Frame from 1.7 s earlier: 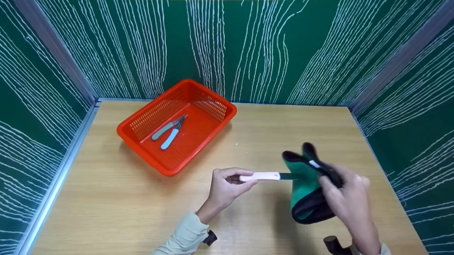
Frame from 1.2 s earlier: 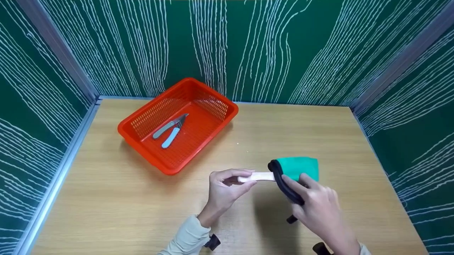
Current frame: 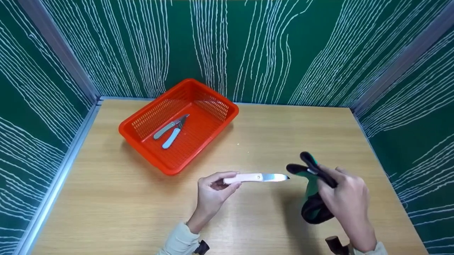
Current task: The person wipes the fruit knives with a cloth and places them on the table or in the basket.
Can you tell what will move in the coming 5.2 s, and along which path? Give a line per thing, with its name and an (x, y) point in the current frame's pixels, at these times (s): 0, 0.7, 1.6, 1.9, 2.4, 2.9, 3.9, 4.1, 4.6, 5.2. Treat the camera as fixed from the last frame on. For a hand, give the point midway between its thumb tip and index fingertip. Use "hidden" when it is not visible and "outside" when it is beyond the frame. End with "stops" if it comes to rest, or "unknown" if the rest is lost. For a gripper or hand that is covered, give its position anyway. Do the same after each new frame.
green cloth with black trim: (314, 186) (287, 176) (297, 186) (306, 188) (298, 186) (285, 180) (301, 188) (302, 186) (290, 185) (283, 179)
left hand: (248, 179) (256, 179) (248, 180) (245, 179) (251, 184) (255, 186) (242, 181) (245, 182) (253, 184) (252, 185)
right hand: (329, 170) (291, 180) (306, 180) (318, 175) (314, 170) (287, 186) (311, 176) (317, 171) (302, 174) (288, 183)

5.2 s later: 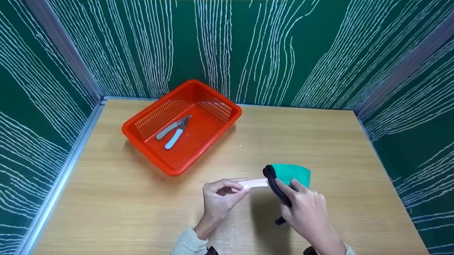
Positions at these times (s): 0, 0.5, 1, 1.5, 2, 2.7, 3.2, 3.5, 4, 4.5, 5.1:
fruit knife with pale pink handle: (262, 183) (259, 183) (255, 180) (254, 180) (258, 182) (262, 183) (259, 183) (260, 182) (257, 182) (254, 181) (251, 174)
green cloth with black trim: (285, 182) (291, 190) (299, 195) (299, 198) (306, 191) (289, 183) (283, 178) (282, 180) (292, 187) (303, 187) (304, 183)
left hand: (254, 188) (250, 186) (245, 181) (245, 179) (249, 182) (253, 185) (253, 186) (252, 186) (248, 184) (246, 182) (244, 180)
right hand: (290, 186) (301, 185) (311, 186) (312, 186) (322, 177) (299, 177) (287, 186) (291, 185) (303, 182) (317, 176) (321, 171)

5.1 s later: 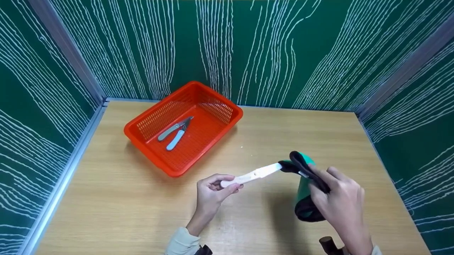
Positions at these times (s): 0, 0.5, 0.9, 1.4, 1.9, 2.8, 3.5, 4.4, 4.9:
fruit knife with pale pink handle: (253, 175) (253, 179) (260, 180) (260, 181) (259, 181) (262, 184) (262, 184) (256, 182) (261, 182)
green cloth with black trim: (305, 184) (312, 180) (289, 184) (282, 178) (287, 183) (296, 183) (282, 181) (301, 187) (297, 183)
left hand: (245, 181) (244, 183) (252, 184) (252, 185) (251, 185) (256, 187) (254, 187) (248, 185) (254, 185)
right hand: (322, 172) (331, 166) (303, 173) (286, 185) (298, 181) (309, 170) (289, 186) (312, 175) (311, 169)

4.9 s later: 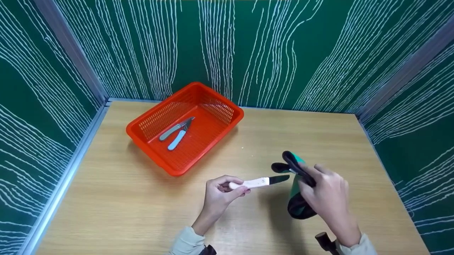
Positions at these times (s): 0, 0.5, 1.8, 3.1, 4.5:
fruit knife with pale pink handle: (261, 182) (260, 180) (236, 165) (191, 129) (191, 140)
green cloth with black trim: (297, 183) (282, 183) (308, 197) (339, 189) (346, 196)
left hand: (254, 184) (253, 184) (229, 169) (191, 131) (190, 138)
right hand: (311, 169) (288, 183) (318, 184) (342, 194) (342, 202)

